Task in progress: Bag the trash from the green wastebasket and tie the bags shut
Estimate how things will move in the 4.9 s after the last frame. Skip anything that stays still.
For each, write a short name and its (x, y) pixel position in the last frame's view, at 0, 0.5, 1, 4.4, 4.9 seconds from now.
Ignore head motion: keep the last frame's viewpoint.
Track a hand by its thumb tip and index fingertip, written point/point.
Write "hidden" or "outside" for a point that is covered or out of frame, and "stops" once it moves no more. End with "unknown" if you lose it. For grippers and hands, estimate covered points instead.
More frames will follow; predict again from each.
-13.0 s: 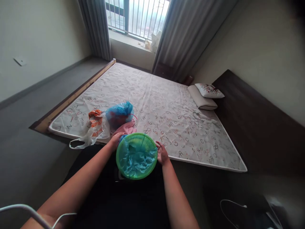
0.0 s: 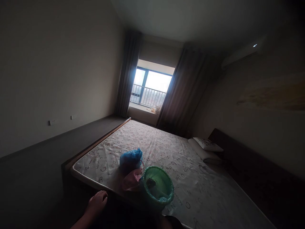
green plastic wastebasket: hidden (158, 187) (158, 186) (162, 180) (156, 178)
left hand: (106, 197)/(108, 200) (105, 197)/(108, 199) (105, 196)/(107, 198) (152, 183)/(145, 173) (157, 204)/(159, 202)

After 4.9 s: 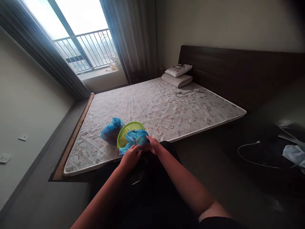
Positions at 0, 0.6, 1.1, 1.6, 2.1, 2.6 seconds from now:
green plastic wastebasket: (131, 135) (131, 135) (141, 137) (142, 134) (139, 135) (139, 135)
blue drawstring trash bag: (135, 140) (139, 137) (130, 137) (129, 135) (131, 144) (127, 145)
left hand: (140, 151)/(142, 148) (138, 144)/(138, 146) (117, 131)/(115, 131) (105, 140)/(101, 140) (106, 164)/(109, 165) (73, 179)/(74, 182)
right hand: (145, 136)/(143, 138) (144, 138)/(145, 137) (143, 139)/(148, 135) (146, 140)/(149, 137) (136, 151)/(138, 136) (138, 144)/(135, 134)

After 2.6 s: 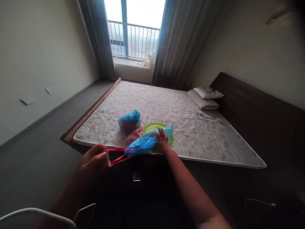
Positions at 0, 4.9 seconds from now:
green plastic wastebasket: (158, 138) (171, 133)
blue drawstring trash bag: (149, 141) (109, 115)
blue drawstring trash bag: (130, 122) (141, 120)
left hand: (108, 153)/(105, 155) (140, 124)/(136, 118)
right hand: (152, 144)/(152, 134) (175, 143)/(179, 144)

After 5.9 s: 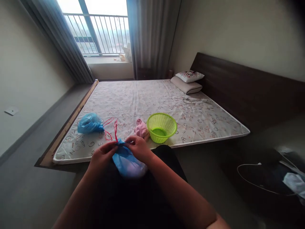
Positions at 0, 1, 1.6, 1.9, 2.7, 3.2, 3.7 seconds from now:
blue drawstring trash bag: (128, 162) (129, 168) (131, 168) (131, 172) stops
left hand: (120, 147)/(119, 143) (120, 164)/(123, 154) (122, 163)/(122, 166) (121, 166)/(122, 170) (121, 162)/(123, 160) (121, 165)/(123, 161) (120, 161)/(120, 164)
right hand: (122, 143)/(123, 144) (129, 153)/(129, 154) (126, 156)/(125, 152) (130, 158)/(130, 161) (130, 155)/(130, 158) (124, 159)/(126, 158) (129, 160)/(128, 159)

